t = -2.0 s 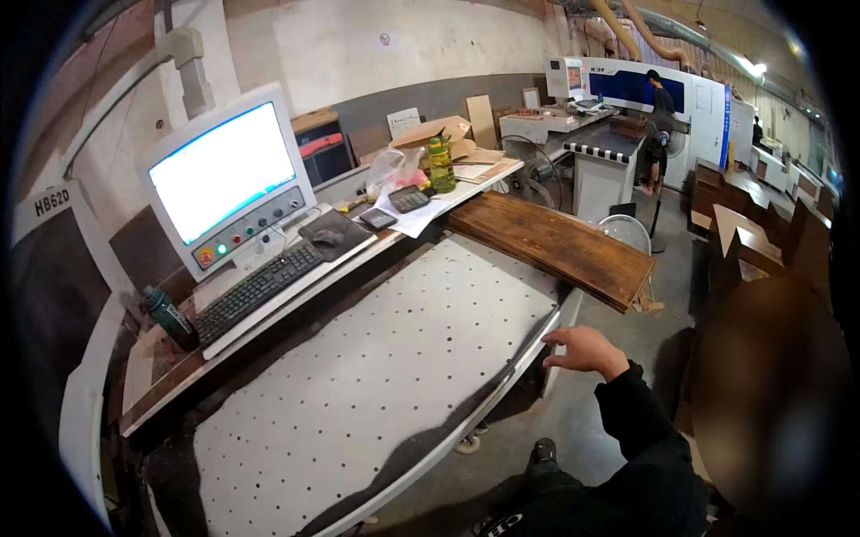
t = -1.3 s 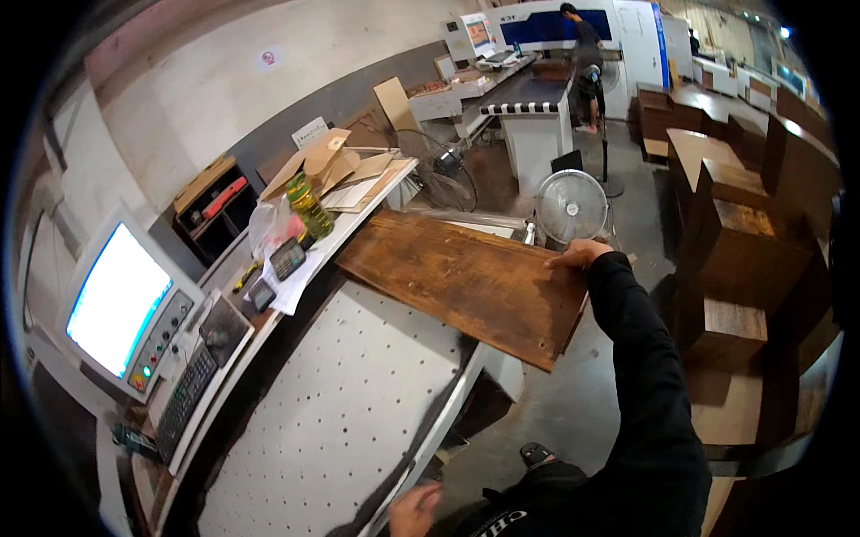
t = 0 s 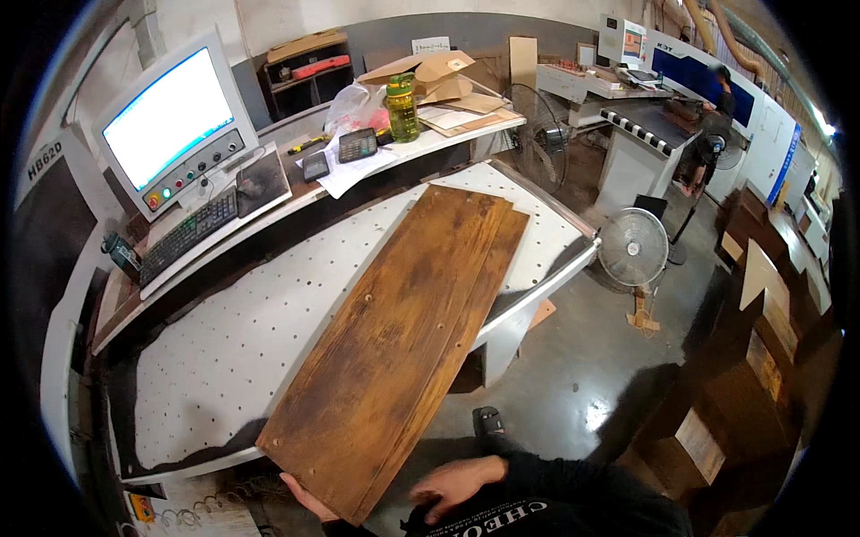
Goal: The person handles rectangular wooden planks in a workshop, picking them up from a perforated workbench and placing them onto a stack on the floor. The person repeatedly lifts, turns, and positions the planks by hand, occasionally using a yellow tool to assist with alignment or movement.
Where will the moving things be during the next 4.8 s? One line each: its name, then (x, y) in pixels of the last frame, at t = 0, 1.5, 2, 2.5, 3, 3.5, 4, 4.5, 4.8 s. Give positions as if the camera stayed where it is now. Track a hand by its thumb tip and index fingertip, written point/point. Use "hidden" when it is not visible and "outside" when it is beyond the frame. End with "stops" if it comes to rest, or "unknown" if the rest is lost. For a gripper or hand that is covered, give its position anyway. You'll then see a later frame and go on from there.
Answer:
bundle of brown wooden planks: (396, 342) (449, 280) (446, 221) (470, 244) (473, 259) (473, 260) (472, 228) (419, 236) (417, 253)
left hand: (279, 478)/(299, 449) (289, 473)/(287, 470) (207, 431)/(207, 413) (217, 390)/(215, 394) (212, 407)/(208, 418) (205, 417)/(205, 428) (212, 371)/(216, 367) (230, 352)/(241, 332) (240, 372)/(246, 354)
right hand: (425, 505)/(408, 489) (481, 203)/(492, 219) (532, 148)/(526, 158) (574, 197)/(560, 191) (575, 197)/(561, 193) (575, 198)/(562, 198) (579, 210)/(570, 216) (592, 202)/(579, 202) (584, 199)/(569, 202)

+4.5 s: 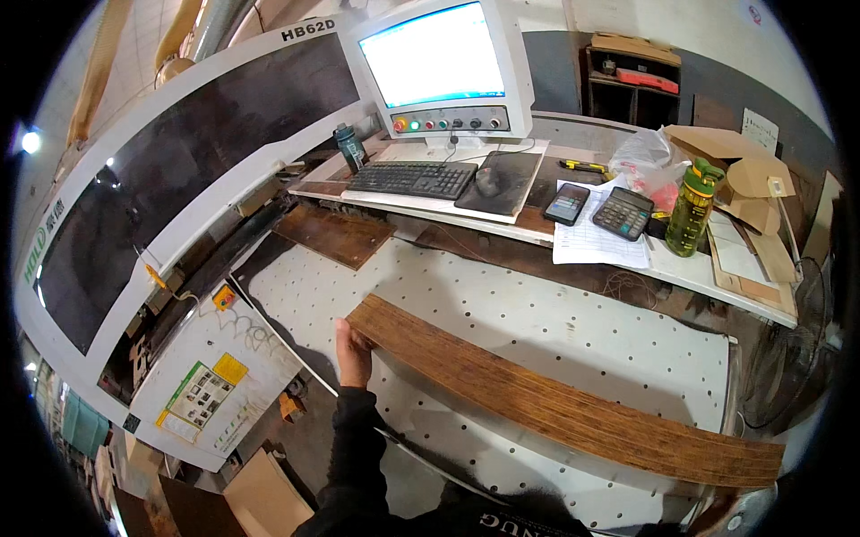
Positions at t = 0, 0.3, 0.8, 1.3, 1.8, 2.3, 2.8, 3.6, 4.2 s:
bundle of brown wooden planks: (551, 409) (546, 410) (587, 442) (611, 483) outside hidden hidden hidden hidden
left hand: (335, 319)/(366, 308) (347, 326)/(374, 315) (385, 311)/(407, 303) (573, 345)/(584, 347) (683, 476)/(686, 471) (731, 530)/(729, 519) unknown
right hand: (740, 494)/(739, 475) (740, 485)/(735, 466) (733, 493)/(722, 473) unknown

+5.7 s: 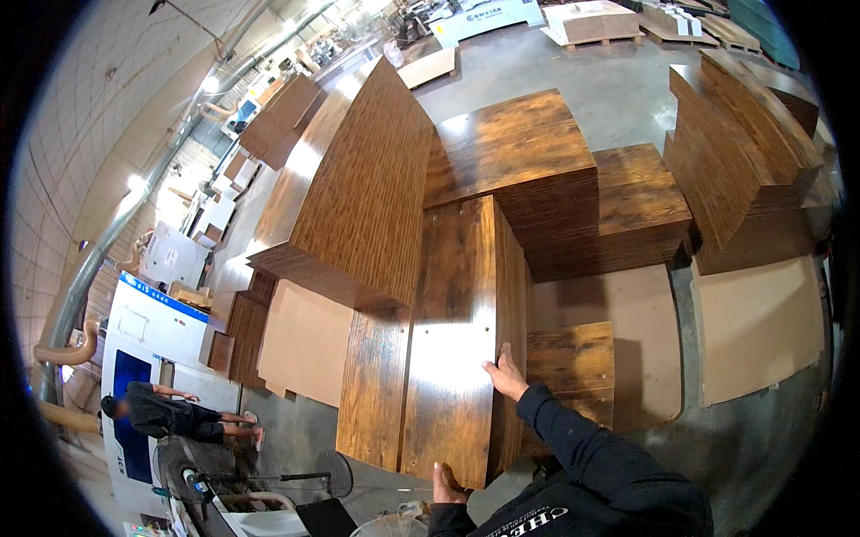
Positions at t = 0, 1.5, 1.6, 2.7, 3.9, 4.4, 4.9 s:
bundle of brown wooden planks: (454, 336) (457, 336) (454, 339) (447, 371) stops
left hand: (434, 466)/(451, 462) (432, 460)/(447, 448) (434, 462)/(448, 450) (470, 486)/(482, 480) (530, 487)/(523, 483) (543, 502)/(536, 501) (530, 484)/(528, 484)
right hand: (485, 362)/(507, 346) (486, 357)/(506, 340) (487, 358)/(508, 340) (548, 400)/(546, 398) (605, 445)/(588, 418) (597, 451)/(580, 430) (591, 453)/(576, 435)

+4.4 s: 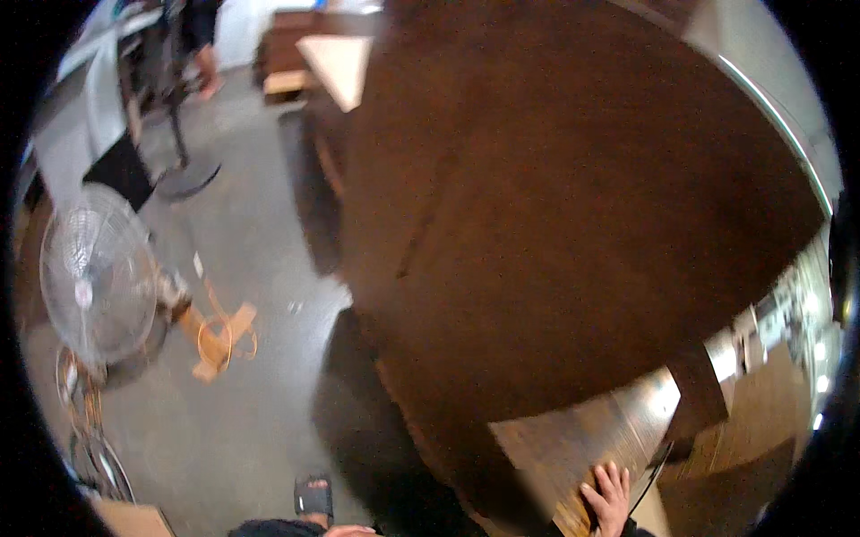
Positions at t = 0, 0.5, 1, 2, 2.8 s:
left hand: outside (429, 500)/(428, 496) (450, 414)/(433, 386) (453, 410)/(439, 388) (476, 400)/(463, 391)
right hand: outside/(589, 483) (544, 536)/(569, 486) (575, 503)/(583, 458) (590, 334)/(594, 342) (604, 332)/(608, 326)

